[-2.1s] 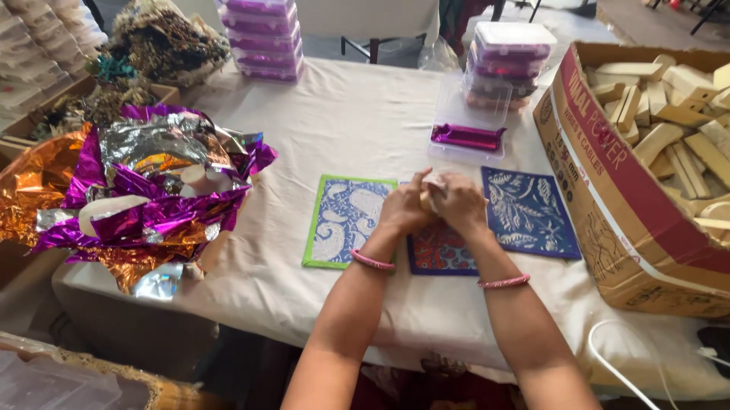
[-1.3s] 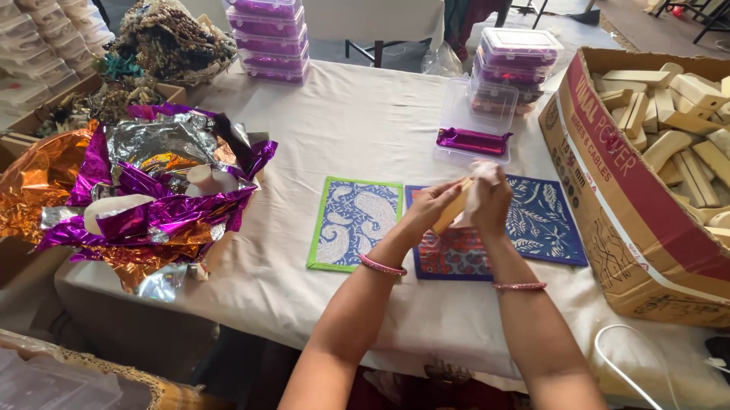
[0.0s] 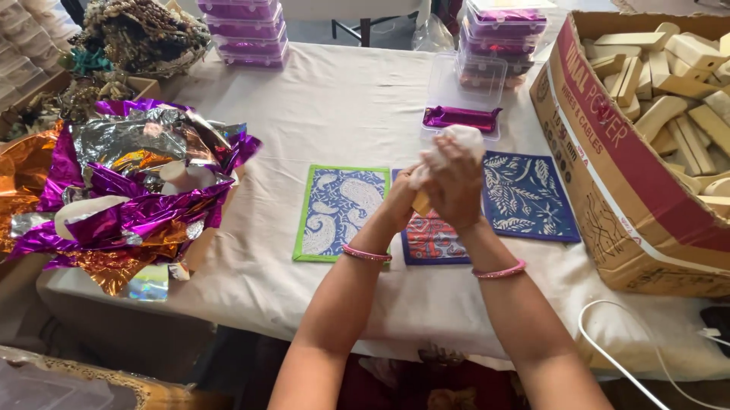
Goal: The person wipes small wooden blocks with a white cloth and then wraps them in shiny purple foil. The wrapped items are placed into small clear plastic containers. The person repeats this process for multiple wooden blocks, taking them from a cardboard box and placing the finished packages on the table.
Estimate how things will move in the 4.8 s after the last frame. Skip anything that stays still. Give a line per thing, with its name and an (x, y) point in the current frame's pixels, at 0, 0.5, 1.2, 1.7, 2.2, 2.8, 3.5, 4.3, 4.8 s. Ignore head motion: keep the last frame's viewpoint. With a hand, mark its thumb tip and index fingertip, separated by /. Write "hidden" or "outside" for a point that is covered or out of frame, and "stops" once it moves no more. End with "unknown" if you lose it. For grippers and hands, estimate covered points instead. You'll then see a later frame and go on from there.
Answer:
white cloth: (453, 147) (402, 177) (439, 184) (492, 155) (493, 188) (496, 181) (496, 176) (494, 172) (488, 172)
pair of small wooden blocks: (422, 202) (424, 162) (427, 191) (428, 179) (417, 185) (420, 181) (421, 184) (427, 183) (428, 186)
purple and silver foil sheet: (114, 218) (114, 218) (114, 218) (114, 218) (114, 218) (129, 204) (316, 84) (360, 187) (393, 216)
left hand: (429, 177)/(441, 163) (412, 168)/(422, 159) (433, 205)/(419, 176) (421, 191)/(415, 159) (326, 133)/(318, 122) (146, 184)/(137, 175) (315, 85)/(310, 79) (417, 184)/(407, 176) (394, 185)/(374, 189)
right hand: (422, 174)/(421, 154) (373, 214)/(371, 182) (438, 166)/(441, 167) (453, 167)/(453, 160) (448, 172)/(452, 161) (440, 170)/(449, 159) (426, 178)/(438, 164) (433, 178)/(444, 177) (426, 202)/(422, 167)

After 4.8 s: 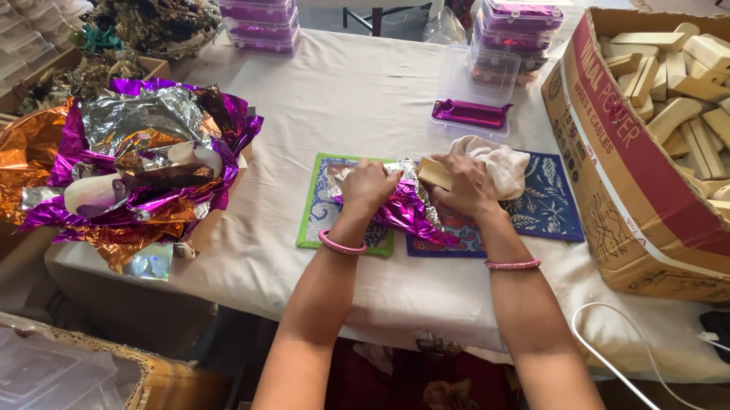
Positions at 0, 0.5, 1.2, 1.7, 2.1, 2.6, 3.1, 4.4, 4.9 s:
white cloth: (497, 163) (506, 161) (509, 167) (510, 172) (498, 159) (543, 157) (518, 172) stops
pair of small wooden blocks: (436, 174) (445, 165) (449, 169) (446, 152) (440, 169) (444, 174) (456, 159) (406, 187) (403, 185)
purple and silver foil sheet: (399, 203) (399, 199) (396, 191) (395, 189) (396, 188) (395, 186) (402, 186) (414, 167) (414, 162)
left hand: (402, 172)/(382, 176) (409, 225)/(400, 185) (425, 221)/(409, 169) (429, 216)/(407, 163) (431, 216)/(410, 164) (430, 223)/(411, 160) (430, 222)/(414, 162) (395, 211)/(387, 159) (394, 207)/(393, 164)
right hand: (434, 190)/(431, 155) (432, 184)/(450, 143) (454, 161)/(466, 149) (452, 164)/(460, 140) (427, 185)/(448, 152) (470, 149)/(495, 135) (448, 168)/(464, 151) (407, 195)/(413, 174) (408, 194)/(417, 178)

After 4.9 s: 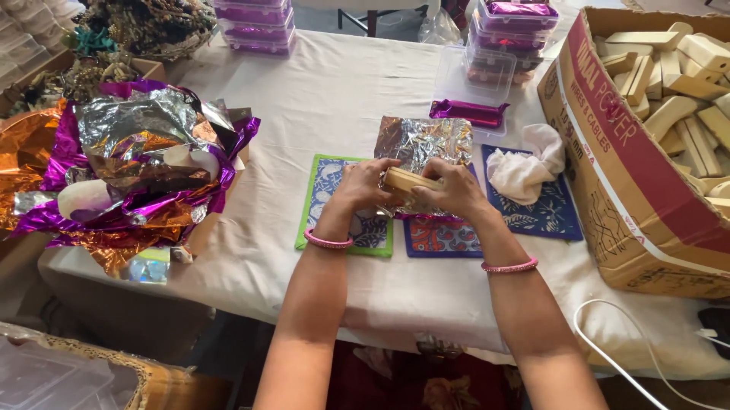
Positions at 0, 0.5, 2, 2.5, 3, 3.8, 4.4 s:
pair of small wooden blocks: (411, 182) (412, 186) (421, 191) (426, 189) (423, 191) hidden hidden
left hand: (401, 205)/(399, 162) (403, 202)/(397, 175) (423, 213)/(412, 180) (412, 195)/(411, 180) (410, 195)/(408, 183) (409, 179)/(402, 173) (407, 171)/(396, 171)
right hand: (416, 191)/(424, 176) (418, 199)/(424, 178) (434, 174)/(447, 174) (438, 235)/(438, 217) (441, 236)/(438, 219) (444, 183)/(446, 173) (420, 190)/(412, 177)

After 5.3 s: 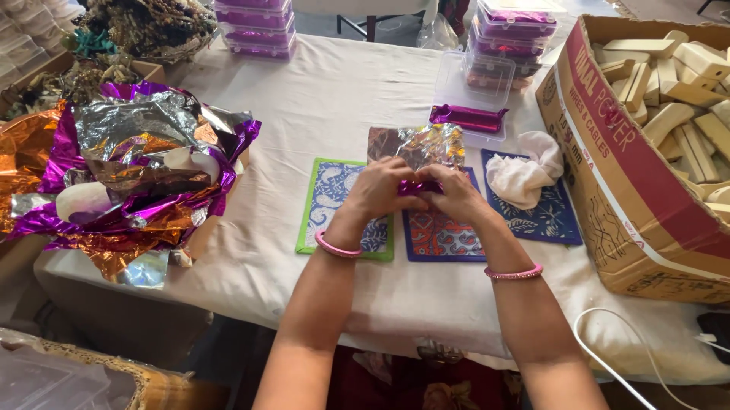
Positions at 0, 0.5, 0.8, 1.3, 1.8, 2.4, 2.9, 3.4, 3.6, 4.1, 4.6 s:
purple and silver foil sheet: (417, 163) (422, 166) (419, 168) (415, 181) (417, 173) (425, 176) (421, 181) (427, 183) (429, 182) (423, 181) (423, 184)
left hand: (422, 197)/(411, 180) (418, 198)/(413, 175) (418, 196)/(412, 175) (410, 202)/(406, 178) (411, 192)/(405, 185) (415, 174)/(404, 167) (422, 187)/(414, 180) (412, 187)/(413, 179) (413, 186)/(414, 180) (416, 194)/(382, 132) (412, 184)/(409, 177)
right hand: (423, 195)/(416, 178) (428, 174)/(418, 171) (434, 166)/(431, 163) (426, 203)/(418, 179) (423, 201)/(421, 185) (425, 184)/(425, 177) (438, 165)/(452, 152) (445, 163)/(449, 160) (433, 184)/(439, 180) (434, 183)/(438, 178) (435, 181)/(435, 165)

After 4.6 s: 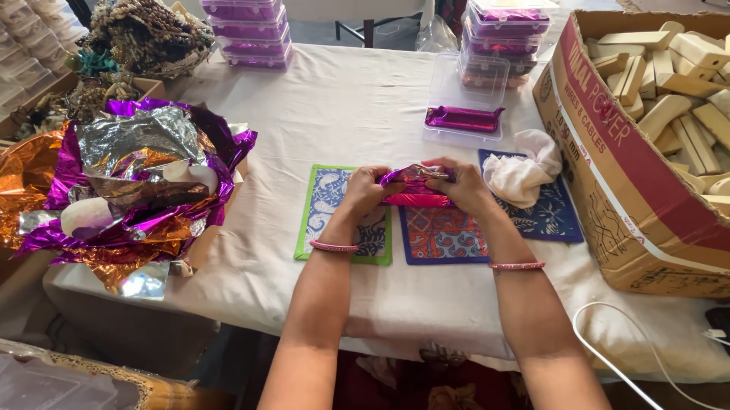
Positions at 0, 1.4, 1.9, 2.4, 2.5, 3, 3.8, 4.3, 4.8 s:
purple and silver foil sheet: (415, 188) (405, 183) (417, 175) (452, 124) (451, 117) (465, 123) (450, 120) stops
left hand: (404, 188)/(401, 181) (400, 190)/(398, 180) (398, 179)/(401, 170) (389, 171)/(385, 166) (387, 172)/(386, 168) (387, 173)/(387, 172) (408, 170)/(407, 163) (441, 149)/(432, 104) (426, 191)/(416, 152)
right hand: (426, 185)/(426, 169) (414, 196)/(410, 171) (422, 183)/(412, 169) (470, 137)/(470, 123) (477, 122)/(475, 112) (478, 124)/(471, 112) (460, 120)/(469, 119) (459, 122)/(474, 117) (467, 119)/(484, 114)

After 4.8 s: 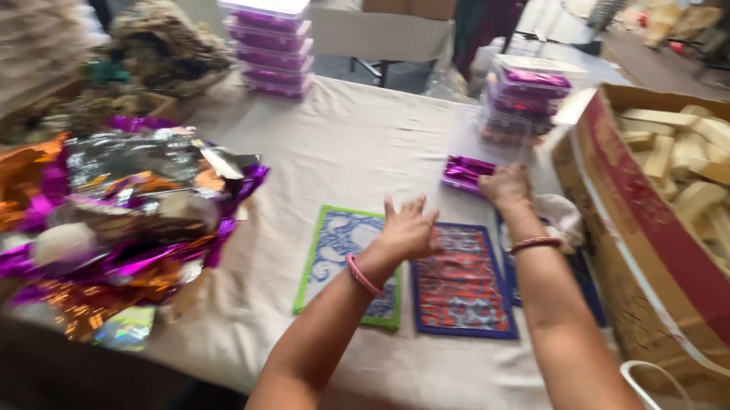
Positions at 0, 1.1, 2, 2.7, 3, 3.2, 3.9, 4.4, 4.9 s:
purple and silver foil sheet: (470, 177) (477, 184) (477, 184) (477, 184) (475, 184) (479, 183) (478, 176) (527, 44) (538, 59)
clear plastic hinged container: (477, 169) (481, 177) (472, 180) (485, 178) (483, 178) (486, 175) (481, 169) (528, 34) (538, 54)
left hand: (443, 250)/(434, 206) (419, 268)/(405, 234) (421, 264)/(408, 231) (435, 266)/(422, 233) (463, 209)/(459, 167) (466, 204)/(466, 169) (459, 190)/(459, 170) (457, 193)/(440, 190) (450, 197)/(440, 196)
right hand: (485, 175)/(502, 172) (558, 133)/(535, 139) (493, 185)/(503, 177) (492, 200)/(503, 179) (496, 204)/(506, 187) (497, 205)/(508, 192) (476, 207)/(484, 181) (531, 91)/(546, 69) (554, 74)/(546, 66)

